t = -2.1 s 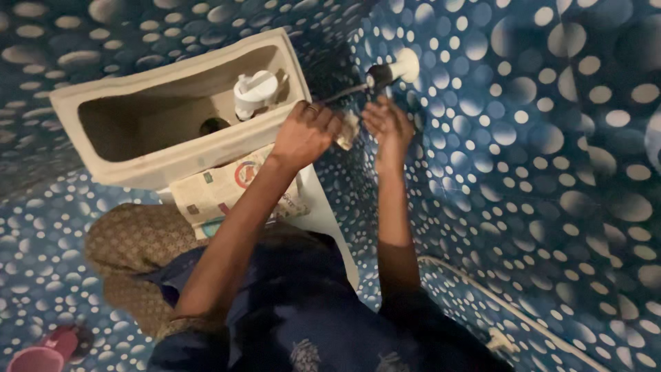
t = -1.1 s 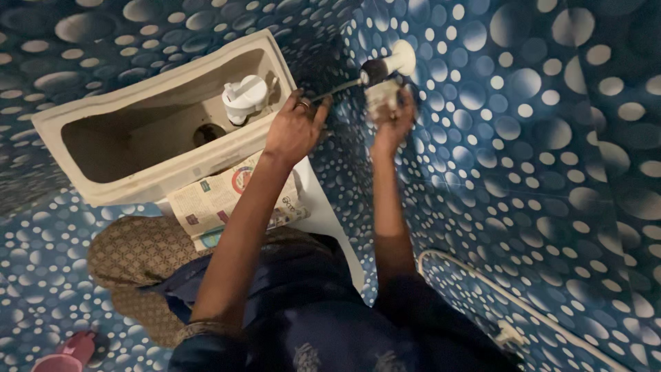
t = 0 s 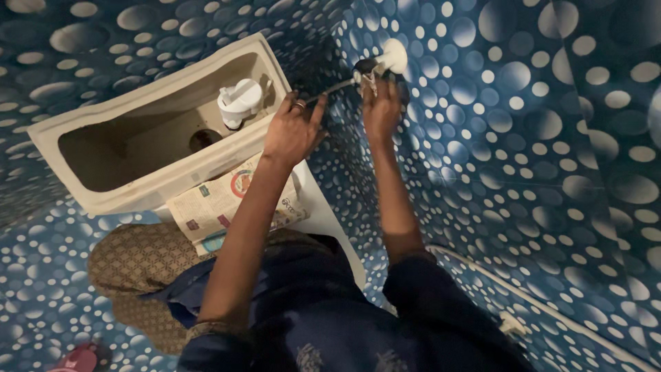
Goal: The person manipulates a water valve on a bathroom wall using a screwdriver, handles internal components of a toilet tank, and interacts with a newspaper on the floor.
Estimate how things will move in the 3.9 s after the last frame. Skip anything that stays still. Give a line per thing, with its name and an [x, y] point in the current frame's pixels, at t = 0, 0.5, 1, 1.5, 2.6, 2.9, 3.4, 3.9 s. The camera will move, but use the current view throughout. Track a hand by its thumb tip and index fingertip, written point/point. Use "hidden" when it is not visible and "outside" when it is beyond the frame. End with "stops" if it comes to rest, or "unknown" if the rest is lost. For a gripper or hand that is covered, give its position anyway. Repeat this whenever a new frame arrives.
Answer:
crumpled scrap of newspaper: [371, 80] [373, 86] [367, 91] [358, 75] [347, 121] [337, 130] stops
left hand: [324, 133]/[322, 93] [323, 133]/[322, 92] [325, 136]/[320, 93] [326, 137]/[321, 92] [322, 142]/[322, 99] [314, 125]/[312, 125] stops
right hand: [366, 87]/[374, 76] [367, 88]/[375, 74] [365, 95]/[370, 84] [366, 70]/[362, 61] [345, 124]/[345, 118] [341, 125]/[340, 112] [369, 68]/[364, 82] [371, 93]/[359, 94]

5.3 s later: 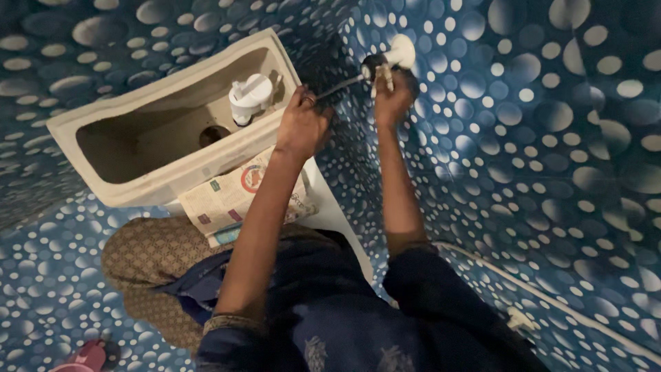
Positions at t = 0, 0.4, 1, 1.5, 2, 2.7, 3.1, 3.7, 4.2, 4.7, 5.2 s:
crumpled scrap of newspaper: [383, 79] [387, 77] [374, 61] [350, 54] [362, 63] [369, 84] [372, 85] [355, 78] [359, 80] [360, 84] [354, 89]
left hand: [327, 129]/[326, 111] [328, 130]/[326, 113] [327, 128]/[324, 110] [328, 117]/[322, 107] [331, 111]/[323, 108] [324, 123]/[317, 116] stops
right hand: [378, 73]/[383, 75] [382, 74]/[386, 72] [384, 62]/[381, 53] [361, 55]/[357, 48] [375, 62]/[369, 58] [376, 78]/[372, 77] [370, 80]/[375, 76] [359, 80]/[360, 70] [362, 74]/[365, 64] [363, 83]/[369, 71] [360, 82]/[359, 72]

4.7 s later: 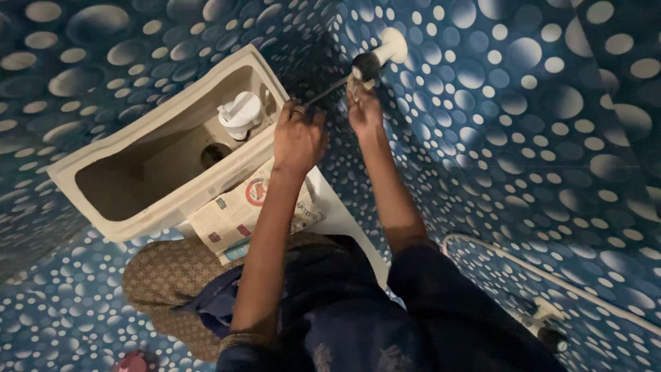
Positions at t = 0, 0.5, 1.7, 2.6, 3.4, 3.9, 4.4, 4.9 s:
crumpled scrap of newspaper: [356, 85] [350, 91] [352, 52] [342, 52] [394, 65] [371, 78] [356, 61] [363, 105]
right hand: [359, 84]/[364, 71] [356, 83]/[354, 73] [361, 55]/[355, 49] [349, 46]/[339, 43] [388, 78]/[391, 60] [376, 93]/[375, 73] [368, 69]/[358, 56] [367, 118]/[363, 109]

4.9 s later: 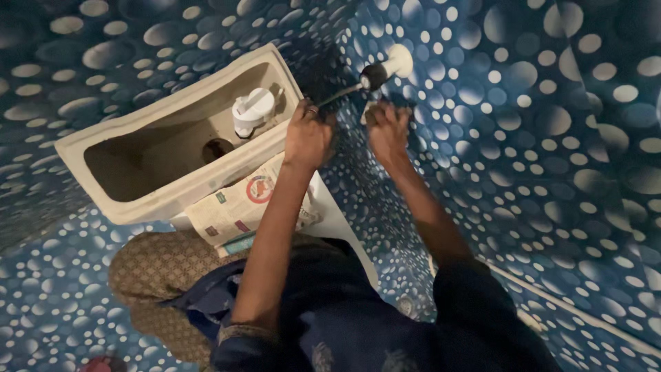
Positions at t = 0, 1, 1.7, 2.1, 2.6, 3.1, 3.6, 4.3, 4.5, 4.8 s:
crumpled scrap of newspaper: [368, 113] [383, 97] [385, 91] [382, 89] [402, 80] [369, 74] [381, 100] [339, 105] [350, 106] [367, 108]
right hand: [370, 125]/[367, 117] [387, 97]/[390, 86] [381, 84]/[386, 90] [379, 90]/[389, 84] [398, 86]/[403, 72] [379, 74]/[372, 66] [383, 105]/[383, 96] [348, 114]/[344, 104] [354, 112]/[353, 104] [368, 109]/[374, 105]

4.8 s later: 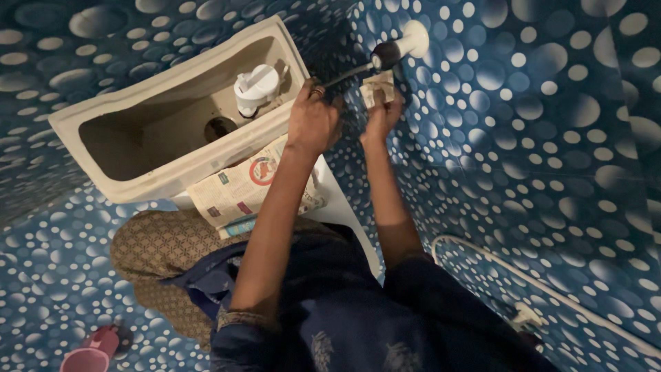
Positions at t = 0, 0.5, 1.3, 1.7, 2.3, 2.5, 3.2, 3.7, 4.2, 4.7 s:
crumpled scrap of newspaper: [377, 89] [378, 79] [378, 87] [373, 87] [377, 81] [379, 82] [357, 78] [319, 76] [272, 131] [249, 139]
left hand: [335, 115]/[334, 101] [337, 123]/[335, 103] [337, 116]/[335, 111] [336, 114]/[333, 105] [334, 119]/[333, 104] [337, 114]/[333, 105] [340, 128]/[340, 100] [62, 143]/[23, 134] [60, 137]/[64, 137] [76, 136]/[70, 143]
right hand: [378, 90]/[384, 87] [381, 74]/[383, 74] [380, 82]/[380, 82] [376, 83]/[376, 75] [382, 77]/[385, 69] [384, 81]/[386, 74] [362, 81]/[358, 71] [327, 83]/[315, 66] [287, 139]/[267, 126] [260, 145]/[253, 129]

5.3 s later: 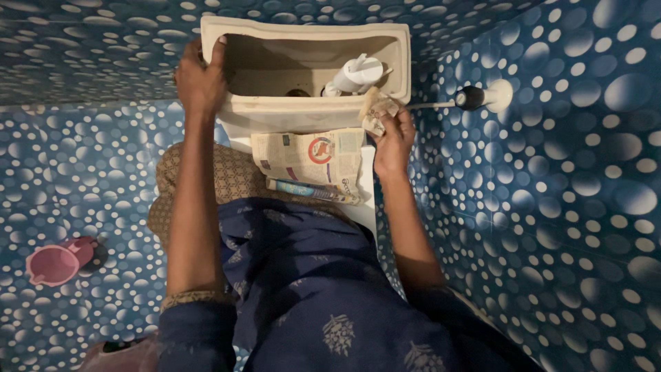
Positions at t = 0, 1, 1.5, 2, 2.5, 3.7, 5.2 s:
crumpled scrap of newspaper: [378, 111] [413, 97] [411, 100] [419, 98] [412, 98] [419, 91] [420, 55]
left hand: [221, 39]/[204, 40] [223, 43]/[204, 43] [222, 41]/[204, 41] [225, 41]/[205, 41] [222, 40]/[206, 40] [195, 37]/[203, 43] [214, 42]/[202, 48]
right hand: [382, 115]/[387, 99] [405, 112]/[416, 90] [399, 110]/[413, 93] [427, 102]/[425, 96] [413, 104]/[420, 100] [414, 95]/[417, 87] [413, 65]/[417, 57]

